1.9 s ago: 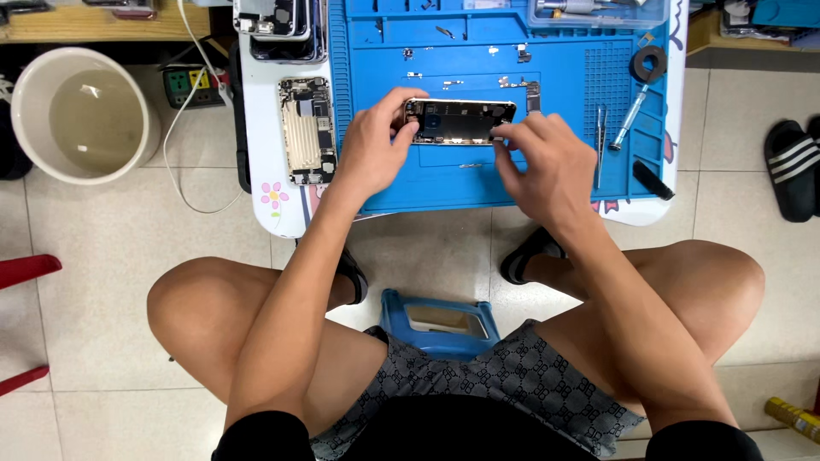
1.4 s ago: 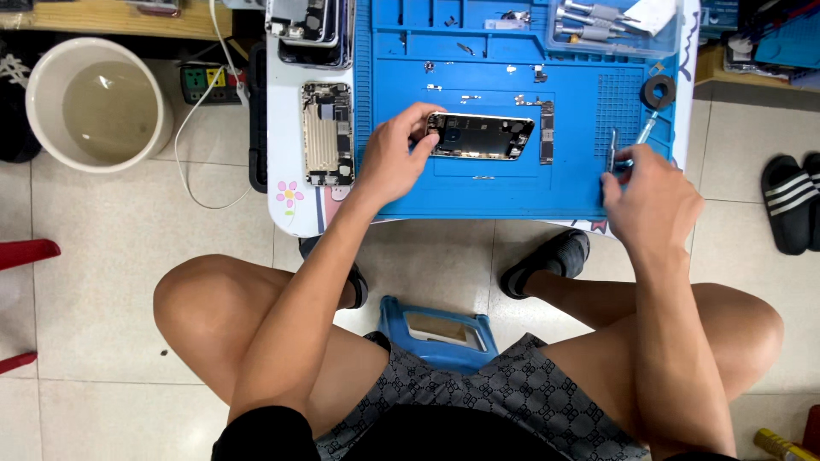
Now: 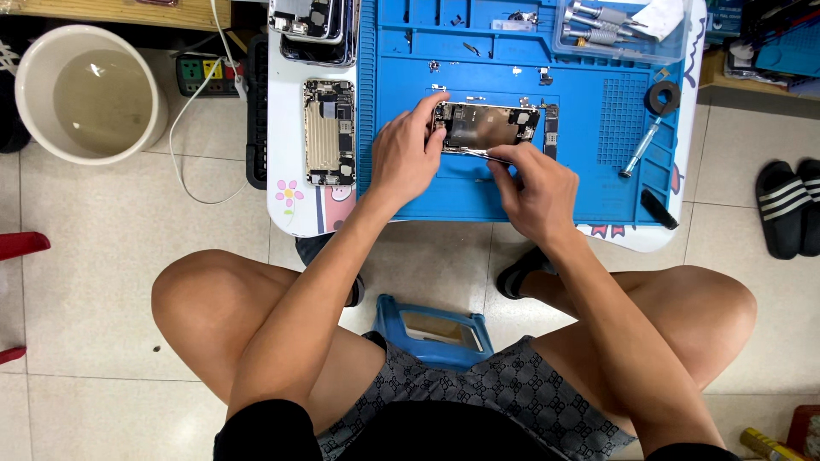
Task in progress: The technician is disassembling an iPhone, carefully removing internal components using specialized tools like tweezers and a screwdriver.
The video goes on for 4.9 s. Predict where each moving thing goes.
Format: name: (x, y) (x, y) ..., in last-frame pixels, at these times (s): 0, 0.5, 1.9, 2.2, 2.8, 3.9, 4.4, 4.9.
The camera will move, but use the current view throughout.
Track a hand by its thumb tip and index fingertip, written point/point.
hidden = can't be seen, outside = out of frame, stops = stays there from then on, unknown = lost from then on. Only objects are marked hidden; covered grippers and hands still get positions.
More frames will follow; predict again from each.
right hand: (492, 157)/(488, 153) (487, 160)/(476, 157) (489, 159)/(481, 157) (501, 156)/(496, 152) (501, 155)/(493, 155) (499, 159)/(489, 161) (502, 154)/(491, 158) (510, 147)/(500, 149)

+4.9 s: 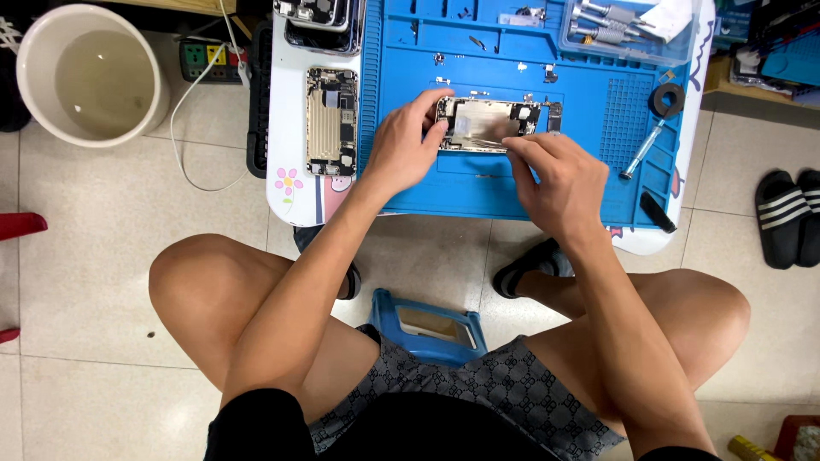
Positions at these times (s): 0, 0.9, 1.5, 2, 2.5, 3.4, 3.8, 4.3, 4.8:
metal tweezers: (500, 145) (502, 153) (492, 153) (493, 152) (495, 152) (493, 152) (499, 148) (492, 148) (483, 151)
left hand: (444, 124)/(453, 93) (447, 144)/(454, 117) (456, 141)/(452, 123) (455, 141)/(449, 126) (453, 141)/(439, 131) (455, 142)/(439, 133) (456, 141)/(445, 128) (457, 142)/(453, 122) (458, 140)/(457, 118)
right hand: (516, 143)/(506, 145) (512, 155)/(506, 155) (505, 151)/(499, 152) (507, 152)/(500, 152) (508, 151)/(501, 150) (505, 149)/(497, 149) (512, 146)/(504, 145) (503, 149)/(495, 146) (492, 152)/(483, 148)

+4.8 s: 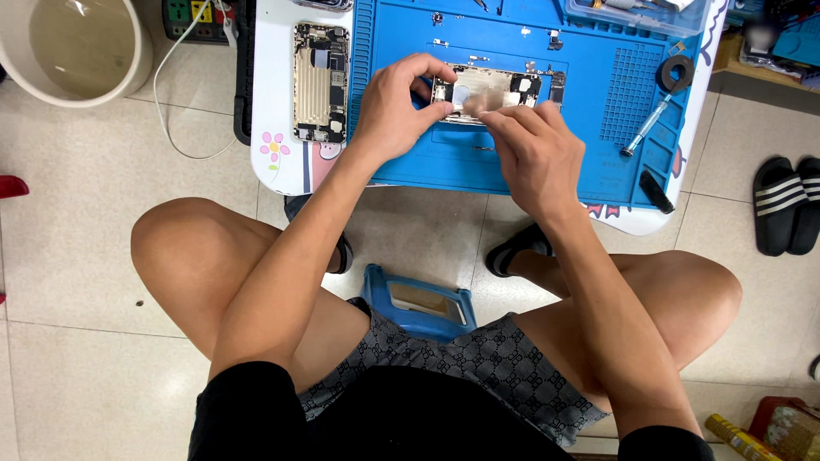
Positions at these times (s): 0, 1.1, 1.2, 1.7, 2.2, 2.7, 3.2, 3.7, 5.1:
metal tweezers: (480, 118) (478, 115) (476, 116) (489, 112) (541, 109) (486, 126) (484, 127) (484, 127) (491, 125)
left hand: (454, 106)/(453, 82) (451, 100)/(456, 82) (451, 99)/(456, 83) (451, 95)/(459, 79) (445, 96)/(436, 87) (437, 102)/(460, 61) (439, 102)/(463, 72) (436, 106)/(460, 76) (451, 121)/(460, 77)
right hand: (489, 119)/(480, 114) (495, 117)/(482, 114) (490, 117)/(478, 113) (501, 111)/(492, 108) (536, 108)/(536, 104) (505, 132)/(495, 124) (497, 127)/(489, 124) stops

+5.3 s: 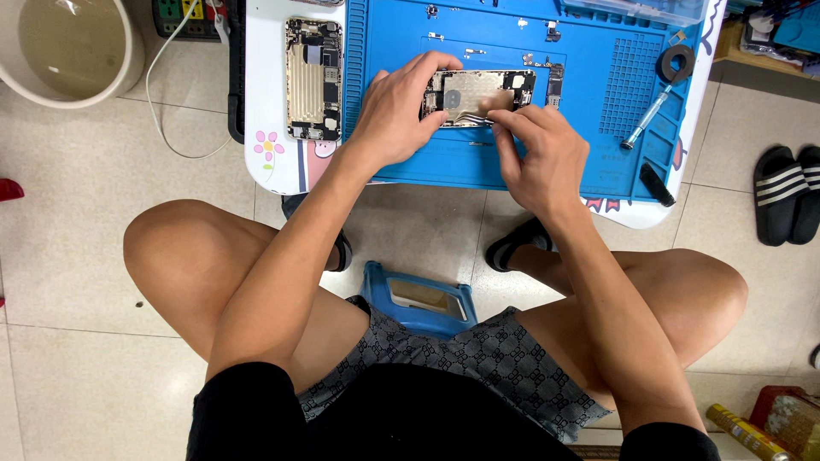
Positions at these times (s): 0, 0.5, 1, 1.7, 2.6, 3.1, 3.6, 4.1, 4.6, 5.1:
metal tweezers: (488, 120) (485, 120) (485, 120) (485, 118) (483, 121) (484, 121) (518, 115) (647, 120) (619, 130) (623, 144)
left hand: (448, 116)/(456, 71) (447, 116)/(456, 71) (449, 115)/(456, 71) (449, 115)/(454, 73) (448, 112)/(454, 71) (453, 113)/(454, 71) (451, 113)/(454, 71) (447, 105)/(455, 67) (447, 92)/(459, 62) (438, 85)/(450, 60)
right hand: (499, 121)/(491, 118) (497, 122)/(489, 121) (494, 115)/(487, 119) (499, 117)/(490, 117) (494, 118)/(488, 120) (495, 117)/(487, 120) (526, 112)/(518, 111) (643, 119)/(643, 110) (619, 132)/(629, 126) (479, 146)/(479, 141)

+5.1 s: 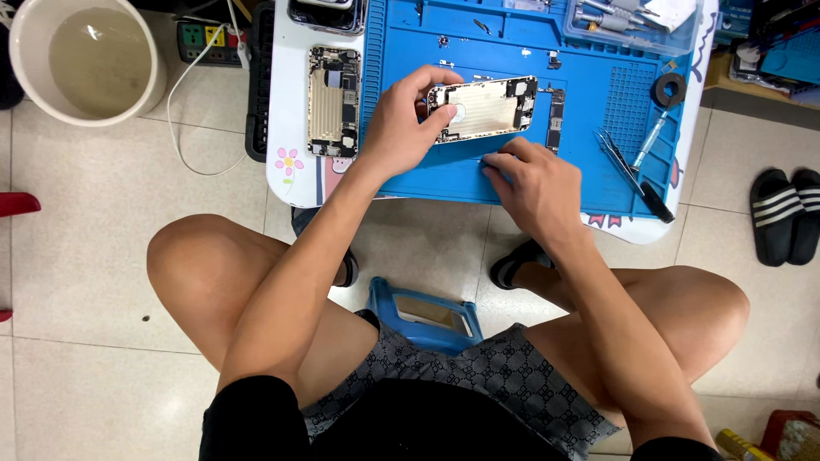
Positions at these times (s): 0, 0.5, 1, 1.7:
open iPhone rear housing without logic board: (482, 110) (469, 100) (474, 140) (494, 144)
small thin metal bracket: (484, 163) hidden hidden (586, 163)
left hand: (450, 109)/(461, 87) (437, 105)/(441, 77) (440, 141)/(442, 108) (461, 142)/(473, 114)
right hand: (487, 165)/(487, 160) (487, 166)/(493, 165) (519, 180)/(506, 179) (587, 153)/(577, 149)

